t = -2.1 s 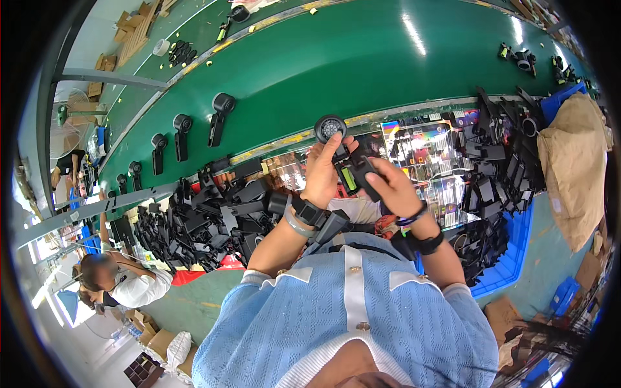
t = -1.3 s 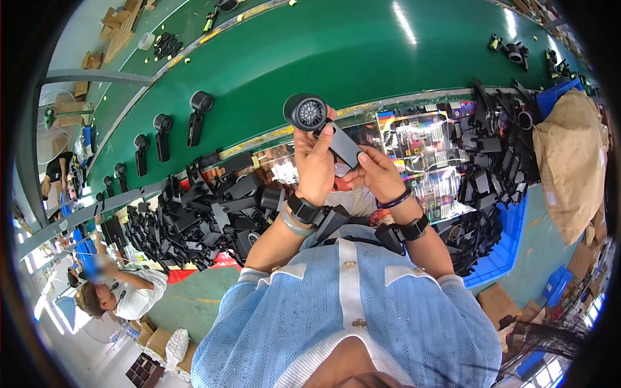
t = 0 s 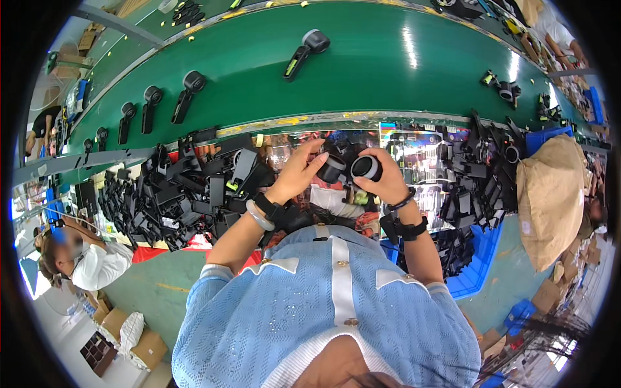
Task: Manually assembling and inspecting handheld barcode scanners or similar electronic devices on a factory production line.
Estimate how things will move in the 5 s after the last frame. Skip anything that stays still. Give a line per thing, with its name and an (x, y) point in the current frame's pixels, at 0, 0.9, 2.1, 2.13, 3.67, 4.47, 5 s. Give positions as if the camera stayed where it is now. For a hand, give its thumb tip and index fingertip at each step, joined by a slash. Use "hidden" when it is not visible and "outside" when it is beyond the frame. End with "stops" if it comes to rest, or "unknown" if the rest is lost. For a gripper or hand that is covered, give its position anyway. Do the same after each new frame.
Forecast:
black handheld fan: (349, 169) (403, 185) (411, 164) (412, 163) (380, 131) (340, 45) (297, 57)
black handheld fan: (496, 83) (496, 83) (496, 83) (496, 83) (496, 83) (452, 73) (381, 142)
left hand: (327, 161)/(324, 144) (351, 142)/(376, 154) (374, 189)/(367, 176) (374, 184)/(367, 173) (341, 133)/(339, 115) (302, 71)/(289, 48) (348, 108)/(361, 129)
right hand: (357, 180)/(365, 155) (424, 161)/(391, 149) (380, 170)/(374, 140) (376, 170)/(372, 141) (364, 171)/(354, 160) (449, 74)/(453, 65) (373, 132)/(372, 129)

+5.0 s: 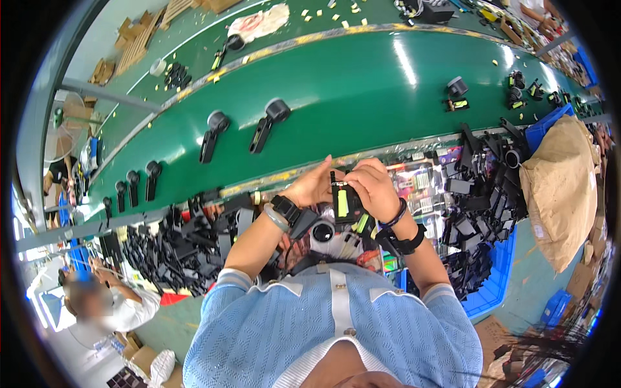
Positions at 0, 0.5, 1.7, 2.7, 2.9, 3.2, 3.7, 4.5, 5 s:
black handheld fan: (346, 202) (325, 243) (354, 220) (329, 197) (320, 190) (316, 187) (310, 183) (259, 132) (259, 132)
black handheld fan: (456, 94) (456, 94) (456, 94) (456, 94) (456, 94) (456, 94) (456, 94) (392, 106) (357, 176)
black plastic handle cover: hidden hidden hidden (436, 178) (365, 204) (338, 199) (335, 193) hidden hidden
left hand: (330, 158)/(347, 175) (340, 221)/(343, 202) (344, 221)/(342, 214) (325, 181)/(331, 180) (317, 178)/(321, 175) (307, 179)/(313, 172) (320, 186)/(309, 165) (327, 130)/(318, 122) (349, 161)/(355, 162)
right hand: (352, 182)/(350, 179) (348, 217)/(346, 210) (363, 220)/(372, 179) (430, 183)/(435, 171) (379, 207)/(377, 196) (350, 205)/(350, 201) (353, 197)/(343, 192) (388, 131)/(400, 120) (369, 186)/(364, 183)

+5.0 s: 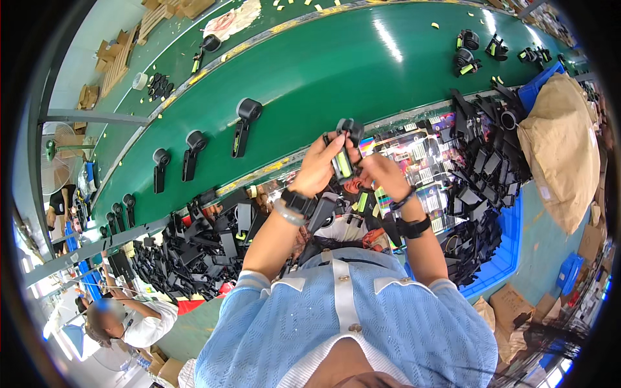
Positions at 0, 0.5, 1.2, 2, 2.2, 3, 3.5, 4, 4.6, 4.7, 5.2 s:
black handheld fan: (344, 147) (349, 180) (362, 186) (334, 163) (329, 171) (312, 160) (294, 113) (243, 130) stops
black handheld fan: (466, 63) (466, 63) (466, 63) (466, 63) (466, 63) (466, 63) (466, 63) (399, 80) (346, 212) (341, 219) (329, 215)
black plastic handle cover: hidden hidden hidden (416, 159) (374, 184) (338, 175) (309, 137) hidden hidden hidden hidden
left hand: (340, 137)/(347, 138) (336, 178)/(339, 169) (358, 201)/(354, 187) (328, 154)/(335, 151) (326, 155)/(334, 157) (320, 157)/(313, 139) (298, 115)/(291, 106) (327, 112)/(321, 100) (343, 173)/(355, 168) (341, 177)/(351, 168) (345, 199)/(350, 192)
right hand: (364, 162)/(359, 160) (367, 170)/(373, 144) (357, 182)/(349, 163) (421, 160)/(415, 148) (373, 185)/(367, 170) (356, 184)/(344, 180) (359, 122)/(361, 121) (402, 93)/(405, 83) (368, 213)/(355, 173) (368, 217)/(350, 188) (368, 169)/(353, 151)

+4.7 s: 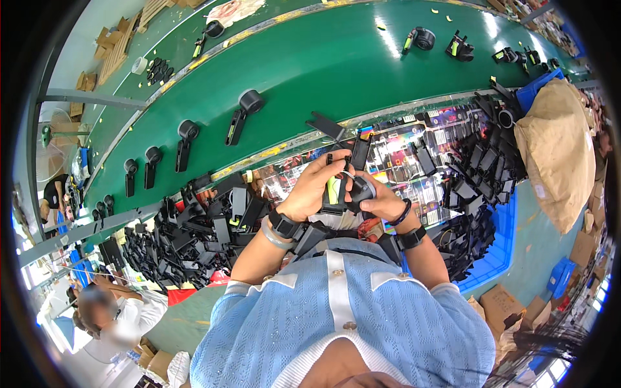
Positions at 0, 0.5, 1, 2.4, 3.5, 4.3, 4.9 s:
black handheld fan: (347, 190) (338, 179) (350, 172) (305, 159) (285, 143) (250, 93) (223, 107)
black handheld fan: (419, 40) (419, 40) (419, 40) (419, 40) (419, 40) (359, 51) (333, 134)
black plastic handle cover: hidden hidden hidden (363, 145) (320, 155) hidden hidden
left hand: (340, 162)/(350, 154) (343, 185)/(349, 178) (348, 188)/(351, 189) (302, 151)/(304, 149) (297, 143)/(288, 128) (258, 105)/(235, 92) (304, 141)/(328, 130)
right hand: (366, 204)/(348, 175) (368, 155)/(352, 138) (371, 166)/(361, 137) (362, 148)/(380, 140) (327, 171)/(333, 157) (366, 56)/(381, 38) (348, 149)/(352, 116)

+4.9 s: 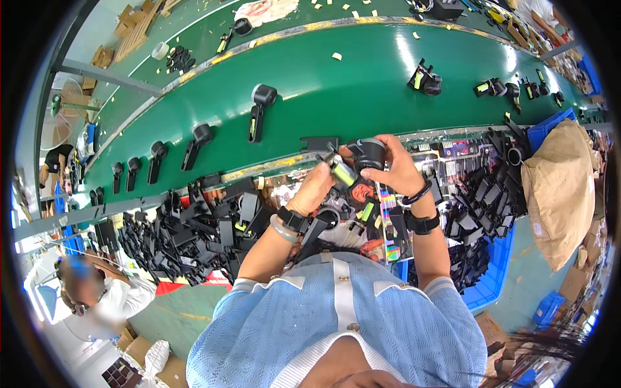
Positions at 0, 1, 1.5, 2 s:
black handheld fan: (357, 161) (349, 186) (323, 196) (269, 169)
black plastic handle cover: (319, 144) (319, 144) (319, 144) (314, 158)
left hand: (323, 160)/(347, 151) (343, 188)/(341, 183) (334, 181)/(336, 177) (276, 155)/(283, 153)
right hand: (365, 173)/(372, 141) (363, 185)/(371, 150) (332, 155)/(328, 152) (324, 171)/(325, 144)

